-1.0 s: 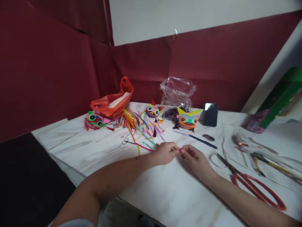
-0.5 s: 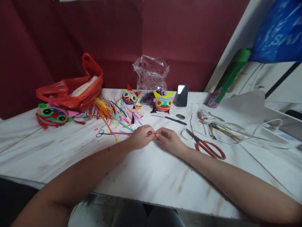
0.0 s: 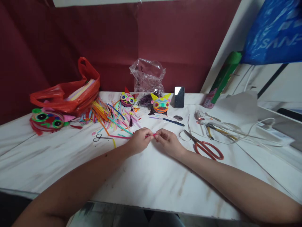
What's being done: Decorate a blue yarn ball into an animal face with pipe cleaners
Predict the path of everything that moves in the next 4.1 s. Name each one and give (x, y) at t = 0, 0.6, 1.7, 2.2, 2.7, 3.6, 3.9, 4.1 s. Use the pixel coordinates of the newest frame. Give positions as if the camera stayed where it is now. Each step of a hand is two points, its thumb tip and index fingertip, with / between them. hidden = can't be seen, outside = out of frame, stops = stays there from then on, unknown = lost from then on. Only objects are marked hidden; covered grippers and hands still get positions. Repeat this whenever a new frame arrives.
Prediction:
pink pipe cleaner: (153, 135) (151, 135) (154, 139) (151, 143) (151, 142) (151, 144) (150, 141) (151, 141)
left hand: (151, 137)/(152, 139) (151, 135)/(150, 138) (152, 138)/(152, 141) (148, 144)/(148, 146) (148, 142)/(149, 145) (149, 144)/(148, 148) (147, 142)/(146, 145) (149, 141)/(147, 146)
right hand: (154, 135)/(156, 138) (154, 135)/(155, 138) (154, 138)/(156, 143) (151, 144)/(152, 149) (152, 142)/(151, 146) (153, 143)/(153, 148) (152, 140)/(152, 145) (153, 140)/(153, 145)

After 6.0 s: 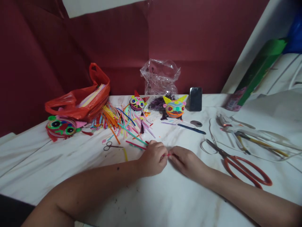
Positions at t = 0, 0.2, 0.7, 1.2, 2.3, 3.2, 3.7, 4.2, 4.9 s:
pink pipe cleaner: (168, 154) (166, 150) (168, 154) (169, 148) (168, 150) (170, 156) (153, 148) (150, 145) (168, 149)
left hand: (164, 156)/(165, 159) (164, 152)/(165, 156) (164, 154)/(165, 159) (164, 149)/(166, 152) (165, 151)/(164, 156) (166, 155)/(166, 160) (169, 162)/(168, 166) (167, 159)/(168, 162) (167, 151)/(167, 155)
right hand: (169, 154)/(171, 161) (169, 151)/(169, 157) (169, 154)/(171, 160) (171, 146)/(176, 153) (171, 152)/(172, 158) (171, 158)/(171, 162) (168, 122)/(171, 124) (152, 118)/(152, 116) (169, 151)/(172, 155)

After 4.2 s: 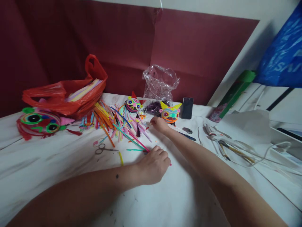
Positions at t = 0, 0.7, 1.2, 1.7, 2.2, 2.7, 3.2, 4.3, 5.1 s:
pink pipe cleaner: (147, 149) (167, 154) (174, 154) (171, 153) (167, 159) (168, 156) (167, 158) (167, 160) (163, 152)
left hand: (164, 164)/(165, 168) (166, 156)/(165, 160) (170, 159)/(169, 164) (169, 157)/(168, 162) (163, 158)/(163, 163) (166, 157)/(164, 162) (165, 159)/(163, 164) (164, 160)/(164, 164) (172, 158)/(168, 163)
right hand: (148, 121)/(148, 120) (170, 157)/(171, 160) (179, 155)/(177, 157) (174, 155)/(174, 156) (171, 161)/(174, 166) (170, 160)/(171, 164) (170, 161)/(171, 167) (170, 162)/(172, 168) (176, 155)/(175, 161)

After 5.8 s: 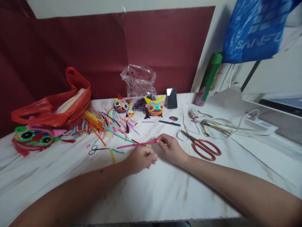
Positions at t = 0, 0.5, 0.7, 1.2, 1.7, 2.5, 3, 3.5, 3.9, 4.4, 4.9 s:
pink pipe cleaner: (145, 143) (151, 146) (151, 148) (150, 145) (150, 149) (151, 148) (151, 145) (152, 147) (150, 147) (153, 150) (151, 147)
left hand: (155, 154)/(154, 162) (150, 147)/(149, 152) (149, 148)/(149, 152) (148, 147)/(148, 151) (149, 150)/(149, 154) (149, 148)/(149, 152) (148, 146)/(148, 149) (149, 148)/(148, 152) (148, 149)/(148, 152) (150, 152)/(150, 155) (151, 150)/(149, 153)
right hand: (155, 141)/(158, 145) (155, 146)/(156, 150) (154, 148)/(157, 152) (153, 146)/(153, 150) (153, 151)/(155, 156) (156, 149)/(156, 154) (152, 147)/(152, 149) (153, 147)/(158, 152) (152, 149)/(153, 152) (155, 151)/(156, 156) (152, 147)/(155, 152)

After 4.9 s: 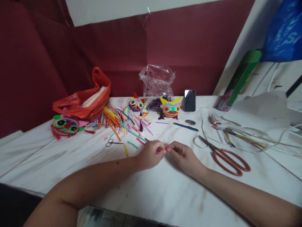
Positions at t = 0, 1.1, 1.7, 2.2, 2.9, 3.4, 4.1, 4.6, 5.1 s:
left hand: (165, 151)/(163, 154) (164, 150)/(162, 153) (163, 149)/(159, 154) (160, 149)/(158, 152) (162, 146)/(161, 149) (162, 144)/(161, 148) (165, 149)/(163, 152) (163, 149)/(161, 152) (161, 150)/(161, 153)
right hand: (166, 148)/(169, 154) (166, 149)/(169, 155) (168, 149)/(169, 154) (166, 149)/(167, 152) (167, 147)/(166, 150) (167, 144)/(167, 148) (167, 147)/(169, 151) (168, 148)/(170, 153) (166, 149)/(167, 152)

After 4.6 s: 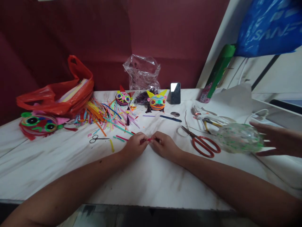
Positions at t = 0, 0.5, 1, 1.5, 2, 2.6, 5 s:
pink pipe cleaner: (148, 140) (148, 140) (148, 141) (149, 141) (148, 141) (115, 136) (106, 140)
clear plastic bag with green specks: (238, 138) (238, 138) (238, 138) (238, 138) (238, 138) (238, 138) (131, 131)
left hand: (148, 141)/(146, 144) (146, 142)/(146, 145) (148, 143)/(145, 146) (148, 142)/(145, 147) (149, 141)/(146, 146) (135, 131)/(138, 127) (134, 121)/(136, 119)
right hand: (152, 140)/(154, 144) (150, 141)/(151, 144) (152, 143)/(152, 147) (151, 140)/(152, 144) (150, 141)/(153, 145) (153, 138)/(150, 136) unknown

